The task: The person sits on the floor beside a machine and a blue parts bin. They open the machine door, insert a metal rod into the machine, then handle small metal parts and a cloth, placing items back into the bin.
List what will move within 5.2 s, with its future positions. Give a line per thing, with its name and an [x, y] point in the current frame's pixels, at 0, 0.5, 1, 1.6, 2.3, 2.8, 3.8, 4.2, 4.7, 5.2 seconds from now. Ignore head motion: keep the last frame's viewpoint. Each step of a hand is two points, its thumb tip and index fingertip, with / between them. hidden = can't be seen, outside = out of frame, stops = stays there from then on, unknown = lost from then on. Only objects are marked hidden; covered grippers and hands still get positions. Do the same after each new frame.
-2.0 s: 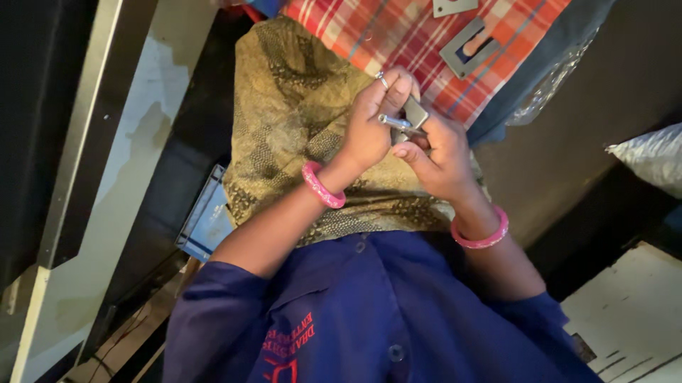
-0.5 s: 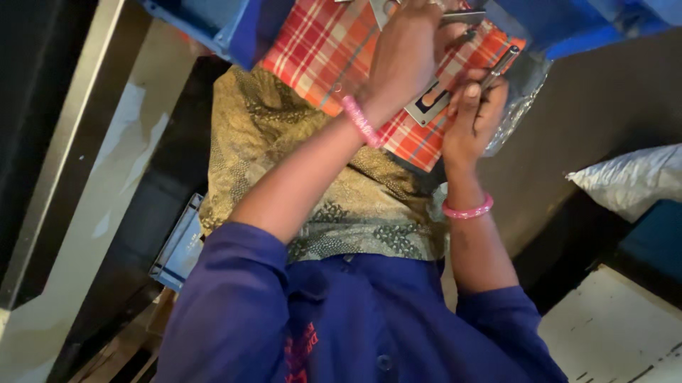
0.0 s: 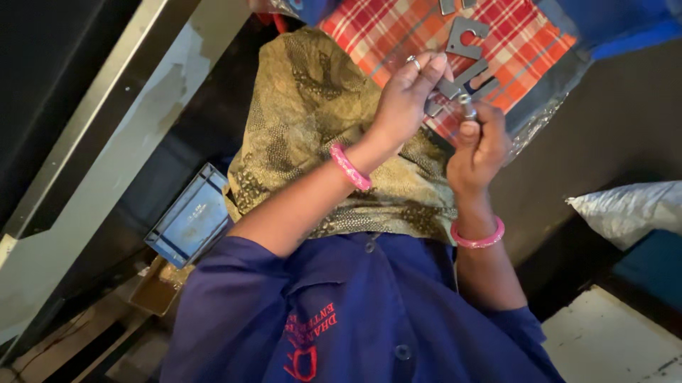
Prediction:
steel rod: [468, 107] [440, 118] [441, 126] [439, 129] [439, 131] [444, 135] [513, 71] [519, 65] [533, 77] [502, 108]
grey notched gauge plate with angled corner: [442, 94] [442, 116] [442, 125] [443, 128] [442, 129] [448, 130] outside outside stops
grey C-shaped gauge plate with hole: [466, 37] [466, 37] [466, 37] [466, 37] [466, 37] [466, 37] [466, 37] [462, 37] [446, 51] [441, 85]
left hand: [439, 61]/[447, 83] [447, 75]/[449, 97] [449, 83]/[449, 107] [445, 87]/[447, 112] [444, 89]/[444, 113] [448, 91]/[449, 114] [450, 70]/[462, 14] [444, 70]/[436, 32] [439, 40]/[446, 46] [437, 49]/[458, 59]
right hand: [471, 120]/[469, 109] [443, 129]/[440, 132] [445, 138]/[438, 125] [445, 148]/[438, 121] [446, 140]/[449, 144] [444, 151]/[441, 134] [497, 83]/[497, 73] [502, 79]/[497, 78] [514, 85]/[514, 81] [512, 123]/[515, 106]

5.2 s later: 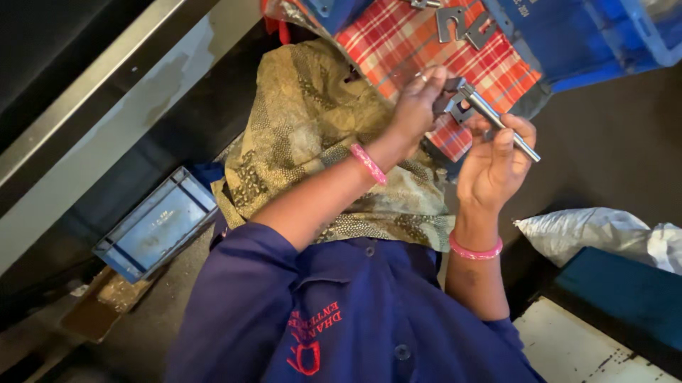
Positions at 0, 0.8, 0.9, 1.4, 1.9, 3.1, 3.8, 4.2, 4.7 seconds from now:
steel rod: [499, 123] [449, 125] [446, 127] [433, 126] [434, 136] [494, 119] [477, 126] [471, 123] [460, 121]
grey C-shaped gauge plate with hole: [452, 96] [451, 115] [448, 117] [442, 120] [446, 123] [483, 40] stops
grey U-shaped gauge plate: [461, 109] [461, 109] [461, 109] [461, 109] [461, 109] [472, 100] [461, 121] [456, 117] [449, 117]
left hand: [442, 70]/[458, 81] [454, 79]/[455, 104] [455, 83]/[455, 108] [448, 93]/[442, 112] [450, 100]/[448, 108] [475, 101]/[464, 95] [452, 98]/[465, 101] [447, 91]/[462, 96] [440, 91]/[455, 97]
right hand: [507, 136]/[509, 123] [455, 144]/[465, 127] [454, 139]/[463, 130] [439, 132]/[446, 135] [423, 142]/[425, 133] [490, 129]/[495, 118] [478, 139]/[491, 132] [470, 137]/[483, 129] [458, 135]/[473, 125]

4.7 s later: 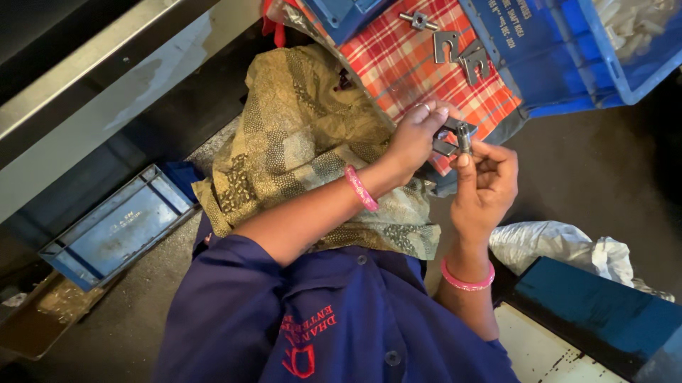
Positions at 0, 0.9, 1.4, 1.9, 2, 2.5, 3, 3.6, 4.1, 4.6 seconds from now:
steel rod: [465, 141] [442, 158] [439, 167] [469, 151] [472, 151] [643, 12] outside outside outside outside
grey U-shaped gauge plate: [450, 136] [453, 149] [446, 154] [466, 99] [469, 102] [465, 107] stops
heap of translucent plastic caps: [633, 27] [633, 27] [633, 27] [633, 27] [633, 27] [633, 27] [633, 27] [633, 27] [633, 27] outside
left hand: [442, 111]/[455, 118] [455, 117]/[460, 132] [443, 122]/[446, 134] [460, 93]/[459, 86] [465, 88]/[461, 66] [462, 88]/[453, 59] [457, 87]/[463, 63] [454, 87]/[464, 63] stops
right hand: [463, 155]/[476, 147] [450, 165]/[460, 170] [433, 168]/[445, 161] [462, 148]/[466, 149] [464, 145]/[469, 144] [629, 2]/outside outside outside outside outside

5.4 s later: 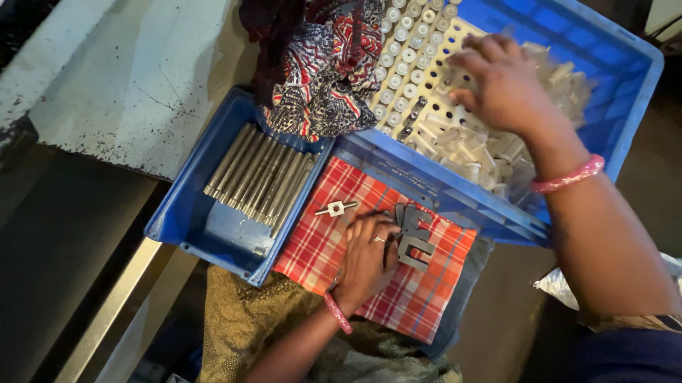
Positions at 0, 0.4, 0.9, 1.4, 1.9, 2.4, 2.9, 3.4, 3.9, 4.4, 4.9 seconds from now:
heap of translucent plastic caps: [517, 128] [511, 128] [522, 110] [537, 103] [531, 113] [521, 105] [517, 112] stops
left hand: [393, 245]/[395, 228] [394, 245]/[395, 227] [393, 242]/[395, 228] [394, 237]/[397, 224] [394, 237]/[399, 230] [305, 278]/[304, 274] [276, 257]/[280, 248] [273, 259]/[279, 249] [277, 259]/[281, 251] stops
right hand: [454, 97]/[454, 62] [444, 93]/[469, 91] [439, 131]/[443, 104] [476, 141]/[489, 134] [517, 142]/[533, 137] [518, 136]/[527, 131] [395, 160]/[401, 147] [257, 204]/[240, 175] [261, 202]/[248, 179] [254, 187]/[243, 177] [225, 193]/[214, 178]

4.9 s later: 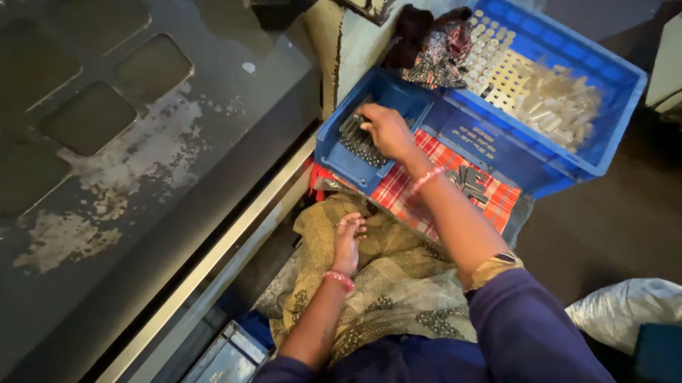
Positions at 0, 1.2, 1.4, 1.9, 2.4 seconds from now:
steel rod: [359, 119] [395, 251] [403, 254] [442, 216] [423, 145]
left hand: [357, 221]/[359, 216] [390, 264]/[371, 260] [398, 277]/[375, 269] [367, 266]/[344, 266] [352, 233]/[356, 234]
right hand: [361, 125]/[357, 114] [419, 242]/[415, 238] [423, 243]/[419, 241] [465, 208]/[461, 207] [432, 135]/[436, 134]

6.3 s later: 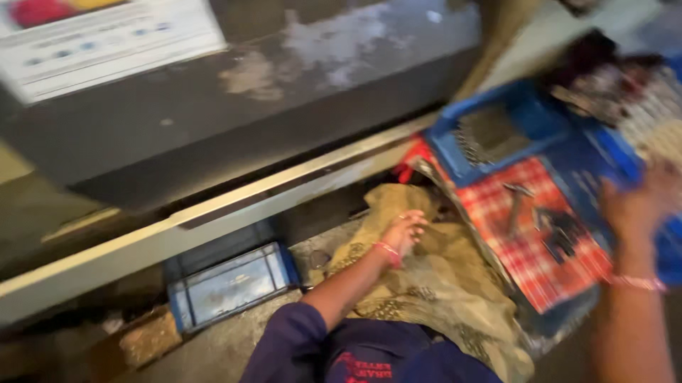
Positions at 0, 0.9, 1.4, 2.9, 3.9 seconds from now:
black, white and red patterned rag: [607, 80] [440, 188] [531, 211] [446, 192] [458, 243]
left hand: [415, 217]/[419, 213] [448, 159]/[473, 149] [512, 236]/[534, 221] [441, 176]/[452, 172] [482, 225]/[469, 229]

